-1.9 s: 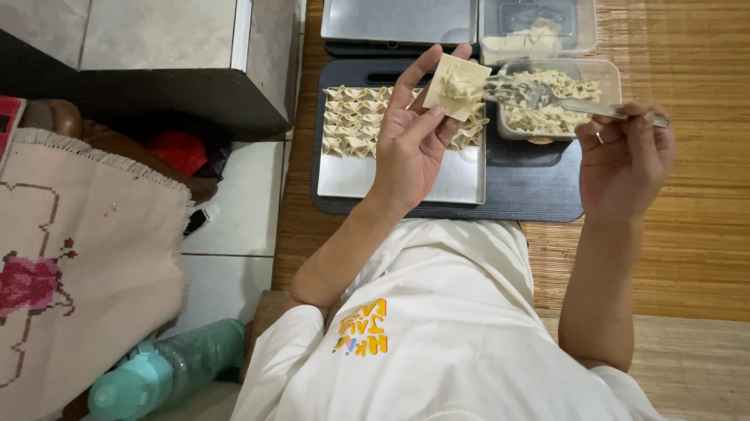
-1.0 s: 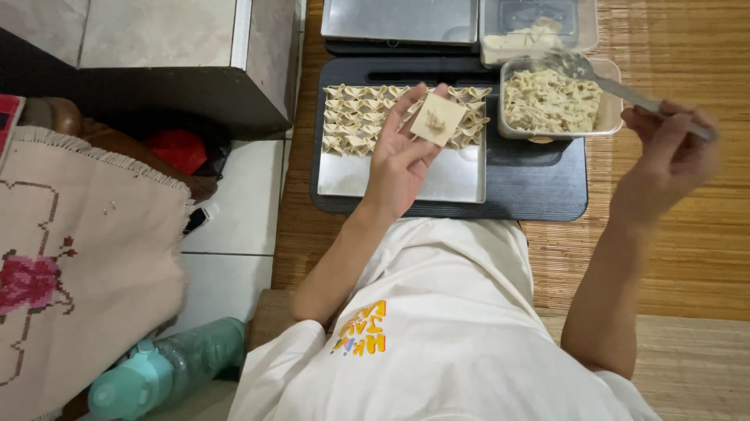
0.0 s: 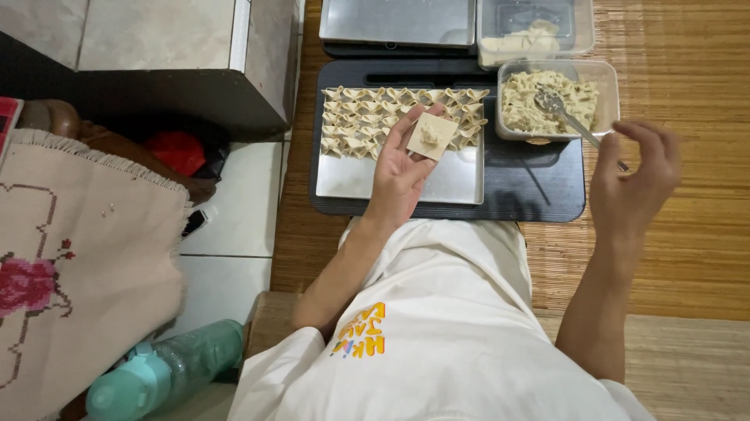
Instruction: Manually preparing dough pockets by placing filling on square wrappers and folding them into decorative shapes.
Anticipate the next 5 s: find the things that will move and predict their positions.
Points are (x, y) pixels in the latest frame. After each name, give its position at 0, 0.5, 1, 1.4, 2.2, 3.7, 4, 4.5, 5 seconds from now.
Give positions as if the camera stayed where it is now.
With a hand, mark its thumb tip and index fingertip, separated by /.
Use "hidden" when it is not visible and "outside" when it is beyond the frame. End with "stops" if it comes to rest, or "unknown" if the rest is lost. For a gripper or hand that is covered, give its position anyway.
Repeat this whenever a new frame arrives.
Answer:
square dough wrapper with filling: (431, 137) (454, 157) (472, 163) (475, 183) (464, 139) (460, 133) (466, 133) stops
left hand: (433, 170)/(422, 108) (467, 181)/(445, 129) (462, 190)/(454, 139) (449, 170)/(467, 161) (440, 145)/(444, 136) (468, 148)/(452, 109) (475, 149)/(458, 110) (474, 145)/(456, 106) (471, 145)/(452, 107)
right hand: (606, 137)/(610, 129) (470, 171)/(469, 158) (491, 165)/(491, 150) (496, 180)/(487, 169) (496, 143)/(490, 126) (470, 147)/(490, 118) (478, 140)/(493, 134) stops

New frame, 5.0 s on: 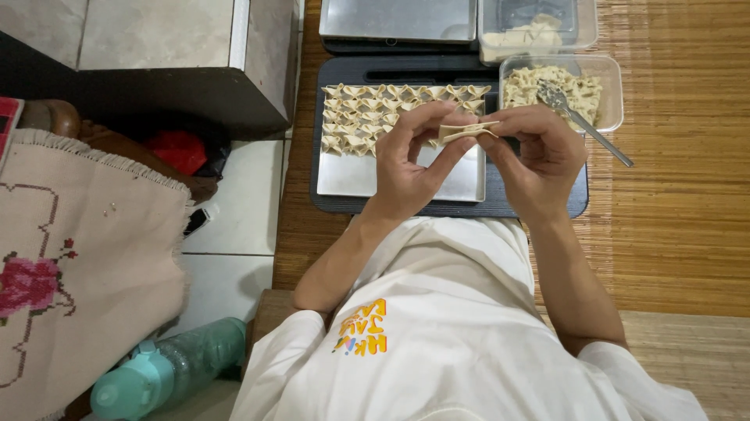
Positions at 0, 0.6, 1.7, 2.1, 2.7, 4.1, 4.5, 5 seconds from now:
square dough wrapper with filling: (468, 130) (476, 138) (480, 108) (482, 107) (471, 118) (470, 131) (479, 124) (473, 124)
left hand: (473, 142)/(453, 104) (458, 138)/(470, 126) (466, 125)/(457, 102) (450, 122)/(445, 97) (469, 160)/(445, 78) (473, 149)/(447, 87) (476, 141)/(444, 81) (470, 145)/(440, 82)
right hand: (480, 135)/(496, 132) (484, 134)/(497, 129) (488, 119)/(501, 98) (498, 119)/(527, 89) (494, 129)/(510, 110) (480, 142)/(493, 132) (491, 135)/(506, 128) (484, 140)/(505, 130)

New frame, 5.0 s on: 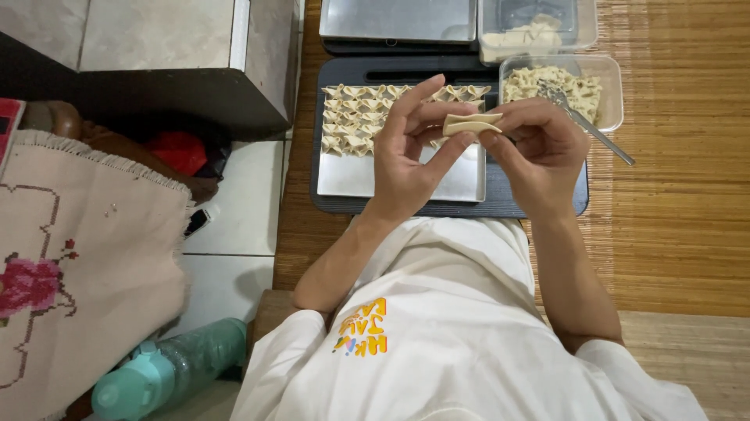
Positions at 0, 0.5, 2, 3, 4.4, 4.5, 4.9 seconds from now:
square dough wrapper with filling: (472, 124) (471, 122) (463, 124) (473, 132) (480, 134) stops
left hand: (470, 145)/(439, 82) (470, 142)/(438, 74) (464, 142)/(432, 82) (473, 150)/(446, 95) stops
right hand: (483, 139)/(504, 130) (482, 138)/(502, 130) (480, 137)/(498, 130) (498, 146)/(526, 131) (487, 161)/(504, 141) stops

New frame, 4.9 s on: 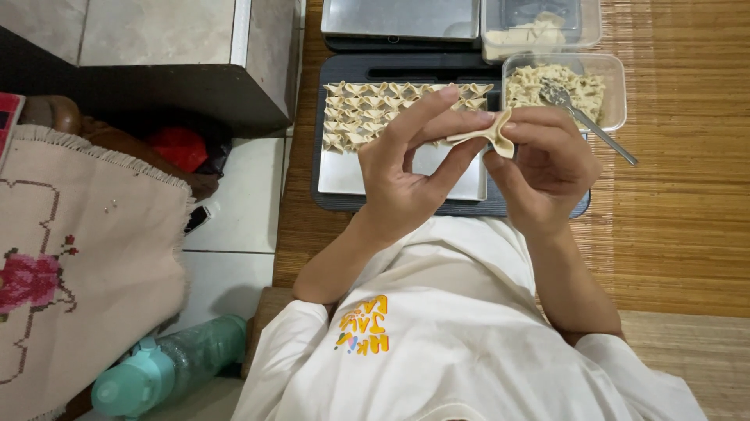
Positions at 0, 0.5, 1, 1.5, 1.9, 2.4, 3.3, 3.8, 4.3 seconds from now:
square dough wrapper with filling: (491, 132) (492, 130) (506, 118) (496, 104) (489, 107) (497, 113) (491, 137) (487, 126) (497, 148)
left hand: (486, 147)/(452, 95) (485, 146)/(455, 88) (491, 160)/(484, 120) (493, 148)/(486, 127) (487, 141)/(470, 110) (485, 151)/(460, 98) (467, 134)/(486, 119) (464, 127)/(476, 112) (478, 152)/(481, 129)
right hand: (488, 158)/(508, 135) (486, 153)/(506, 133) (512, 120)/(539, 86) (494, 156)/(520, 103) (501, 123)/(509, 110) (518, 118)/(524, 112) (517, 127)/(522, 117) (524, 129)/(542, 105) (516, 168)/(558, 145)

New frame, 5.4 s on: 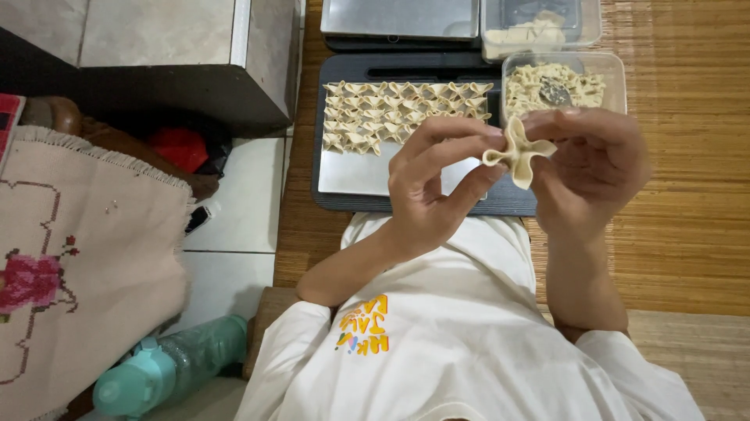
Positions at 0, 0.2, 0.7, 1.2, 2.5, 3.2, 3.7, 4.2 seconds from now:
square dough wrapper with filling: (517, 152) (517, 160) (511, 158) (517, 143) (511, 139) (494, 126) (511, 136) (508, 143)
left hand: (505, 173)/(496, 149) (504, 175)/(498, 157) (501, 171)/(489, 152) (492, 164)/(462, 136) (494, 160)/(448, 102) (488, 149)/(444, 113) (494, 158)/(460, 109) (495, 160)/(457, 115)
right hand: (524, 158)/(569, 120) (527, 162)/(570, 137) (522, 159)/(584, 128) (517, 150)/(537, 130) (515, 145)/(534, 127) (499, 156)/(542, 120) (511, 148)/(531, 130) (512, 148)/(523, 132)

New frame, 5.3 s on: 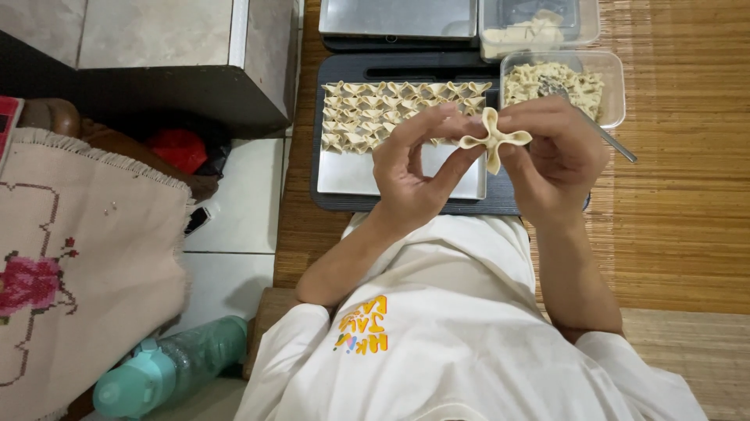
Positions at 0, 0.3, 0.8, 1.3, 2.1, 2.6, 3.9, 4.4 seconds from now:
square dough wrapper with filling: (493, 139) (494, 137) (505, 125) (496, 137) (501, 132) (498, 133) (497, 134) (509, 127)
right hand: (500, 138)/(501, 122) (502, 138)/(510, 121) (500, 135)/(513, 126) (499, 143)/(506, 129) (508, 135)/(519, 122) (503, 130)/(507, 118) (504, 129)/(505, 120) (502, 129)/(516, 120)

